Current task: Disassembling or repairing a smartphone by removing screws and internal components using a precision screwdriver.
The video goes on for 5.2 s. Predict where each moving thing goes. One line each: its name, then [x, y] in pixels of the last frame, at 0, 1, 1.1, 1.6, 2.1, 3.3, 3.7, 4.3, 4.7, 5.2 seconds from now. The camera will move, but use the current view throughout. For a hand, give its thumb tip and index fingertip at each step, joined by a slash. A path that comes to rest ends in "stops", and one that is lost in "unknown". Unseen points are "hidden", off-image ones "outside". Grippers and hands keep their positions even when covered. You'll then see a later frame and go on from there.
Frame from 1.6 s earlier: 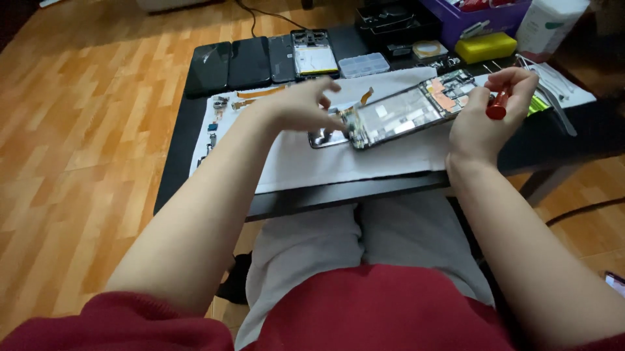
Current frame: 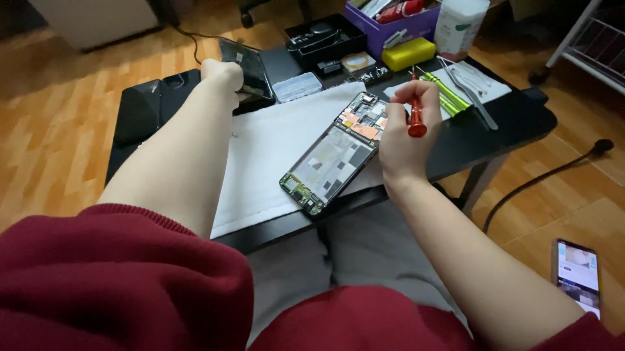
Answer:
red precision screwdriver: [416, 112] [404, 112] [403, 114] [378, 116] [328, 93] [286, 109] [284, 113] [284, 111] [285, 109] [303, 72]
opened phone chassis with motherboard: [337, 154] [330, 137] [327, 135] [296, 137] [284, 152] [289, 150] [291, 152] [293, 151] [294, 150] [292, 145]
phone display panel with orange ribbon: [249, 71] [239, 87] stops
small green circuit board: [298, 191] [298, 174] [291, 170] [252, 150] [253, 160] [253, 160] [253, 160] [253, 160] [251, 152] [217, 151]
left hand: [217, 77]/[223, 74] [329, 196]/[280, 122] [319, 193]/[274, 124] [276, 175]/[236, 104] [227, 159]/[234, 123] [234, 156]/[237, 136] [241, 155]/[242, 143] [236, 149]/[240, 136] [254, 150]/[251, 156] [221, 140]/[225, 153]
right hand: [394, 107]/[398, 97] [383, 108]/[390, 93] [384, 109]/[389, 94] [366, 116]/[358, 106] [311, 82]/[298, 110] [267, 114]/[270, 123] [271, 112]/[274, 122] [275, 109]/[274, 119] [276, 106]/[276, 117] [294, 64]/[287, 77]

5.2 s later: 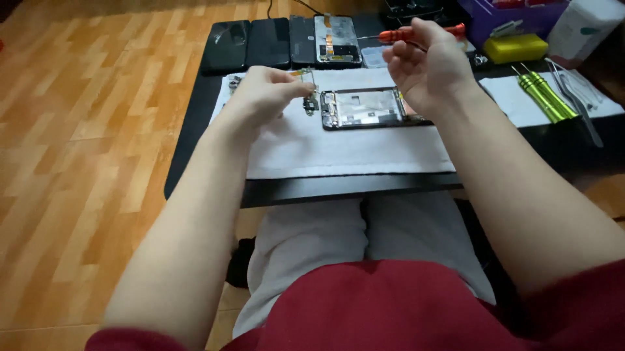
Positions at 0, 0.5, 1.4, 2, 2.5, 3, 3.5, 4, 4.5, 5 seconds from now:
red precision screwdriver: [418, 34] [471, 59] [449, 71] [383, 86] [388, 84] [387, 85] [386, 85] [385, 86] [377, 92] [356, 130]
small green circuit board: [310, 96] [321, 101] [327, 110] [330, 111] [332, 111] hidden hidden hidden hidden hidden
left hand: [316, 85]/[313, 100] [324, 91]/[323, 102] [328, 107]/[321, 113] [319, 101]/[319, 103] [321, 100]/[329, 105] [321, 106]/[327, 105] stops
right hand: [410, 24]/[399, 37] [466, 48]/[446, 52] [451, 49]/[420, 65] [371, 76]/[359, 84] [383, 70]/[377, 85] [382, 71]/[375, 85] [383, 73]/[376, 84] [379, 72]/[375, 85] [366, 85]/[367, 92] [337, 127]/[340, 126]

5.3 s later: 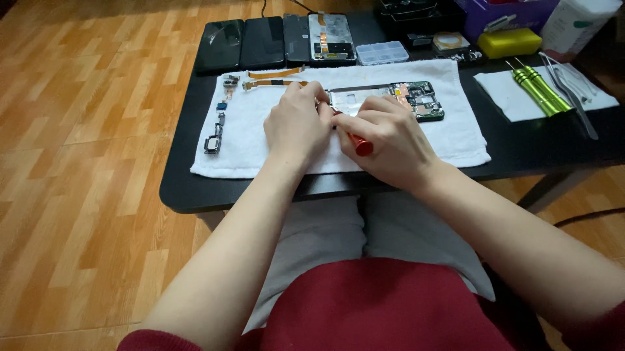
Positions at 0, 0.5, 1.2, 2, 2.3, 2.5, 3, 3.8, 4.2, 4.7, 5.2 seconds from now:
red precision screwdriver: [352, 135] [350, 135] [366, 118] [490, 75] [492, 83] [493, 84] [490, 81] [508, 86] [502, 84] [495, 132] [466, 161]
opened phone chassis with motherboard: [378, 99] [378, 98] [377, 101] [384, 103] [385, 103] [386, 103] [395, 100] [385, 104] stops
left hand: [319, 106]/[325, 104] [318, 106]/[324, 104] [318, 104]/[323, 102] [361, 115]/[351, 120] [367, 128]/[360, 128] [371, 125]/[366, 128] [402, 125]/[368, 119] [389, 121]/[393, 114] [398, 116]/[401, 121] [403, 117]/[406, 122] [408, 116]/[414, 115]
right hand: [335, 130]/[337, 126] [334, 130]/[336, 127] [357, 109]/[350, 111] [511, 54]/[480, 71] [508, 55]/[485, 80] [506, 57]/[486, 82] [505, 55]/[485, 79] [526, 60]/[504, 85] [517, 58]/[494, 79] [471, 119]/[468, 115] [445, 153]/[448, 136]

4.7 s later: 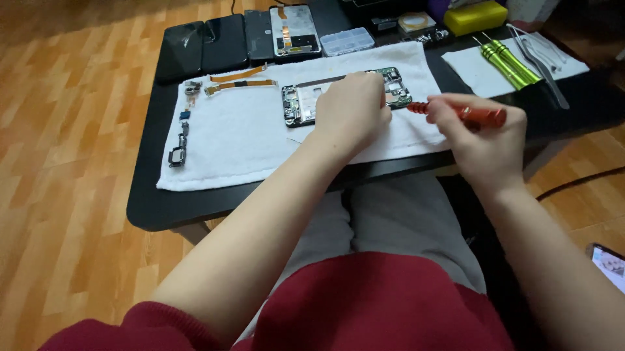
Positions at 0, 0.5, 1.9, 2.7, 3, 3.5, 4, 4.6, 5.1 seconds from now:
red precision screwdriver: [457, 113] [432, 146] [430, 146] [441, 143] [440, 144] [434, 145] [437, 143] [444, 136] [438, 135]
left hand: [369, 107]/[373, 111] [374, 105]/[379, 103] [374, 108]/[381, 101] [377, 105]/[395, 101] [379, 106]/[395, 101] [381, 107]/[392, 96] [382, 105]/[392, 96] [376, 107]/[394, 101] [375, 109]/[386, 103]
right hand: [432, 102]/[430, 98] [411, 140]/[412, 122] [409, 143]/[410, 126] [425, 138]/[420, 120] [423, 140]/[420, 121] [415, 139]/[415, 122] [418, 135]/[417, 121] [432, 135]/[422, 116] [427, 134]/[416, 114]

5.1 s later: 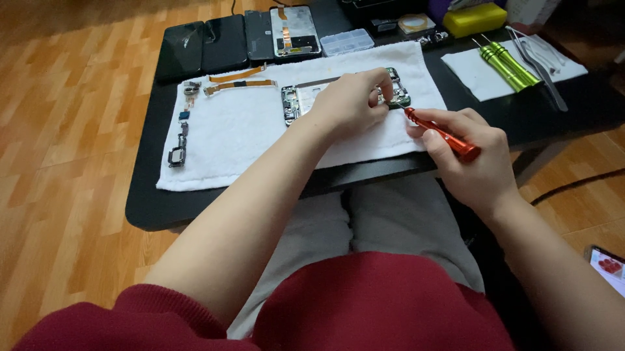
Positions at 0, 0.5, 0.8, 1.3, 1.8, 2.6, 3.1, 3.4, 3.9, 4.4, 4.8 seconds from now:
red precision screwdriver: [439, 134] [439, 132] [439, 133] [441, 134] [442, 133] [441, 135] [460, 110] [469, 110] [459, 113] [457, 117] [455, 120]
thin antenna cable: hidden hidden hidden [352, 119] [316, 115] [249, 107] [352, 92] [410, 84] [418, 66] [408, 59] [386, 62]
left hand: [376, 108]/[387, 102] [379, 107]/[387, 102] [379, 104]/[387, 105] [383, 97]/[382, 100] [370, 84]/[371, 86] [219, 28]/[222, 35] [414, 48]/[410, 60] [394, 20]/[393, 37] [285, 2]/[291, 6] [329, 42]/[322, 44] [331, 55]/[325, 50]
right hand: [428, 133]/[417, 113] [427, 134]/[415, 111] [427, 135]/[414, 112] [428, 134]/[415, 112] [428, 134]/[416, 111] [428, 135]/[415, 116] [443, 116]/[434, 91] [445, 113]/[448, 91] [436, 118]/[439, 98] [434, 123]/[436, 104] [433, 126]/[433, 106]

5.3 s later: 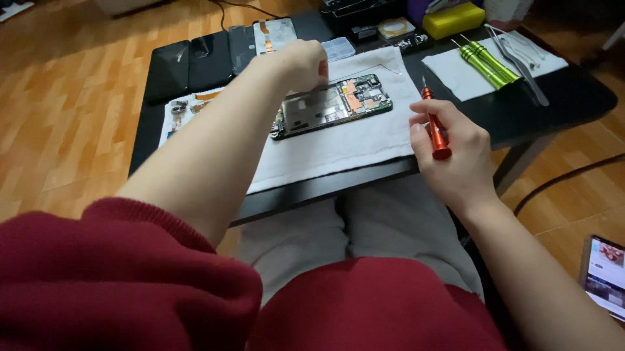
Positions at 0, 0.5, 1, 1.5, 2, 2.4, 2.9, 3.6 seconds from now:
red precision screwdriver: [435, 124] [434, 125] [466, 97] [426, 41] [408, 46] [411, 39] [403, 41] [405, 44]
thin antenna cable: [366, 69] [366, 67] [352, 70] stops
left hand: [317, 79]/[322, 83] [316, 69]/[318, 71] [353, 86]/[342, 70] [375, 117]/[348, 70] [376, 117]/[350, 79] [377, 121]/[351, 81] [341, 92]/[331, 69] [284, 123]/[268, 117]
right hand: [416, 127]/[413, 110] [417, 128]/[413, 111] [443, 93]/[434, 95] [409, 27]/[416, 44] [378, 45]/[382, 56] [383, 39]/[388, 53] [376, 43]/[380, 61] [379, 47]/[380, 64]

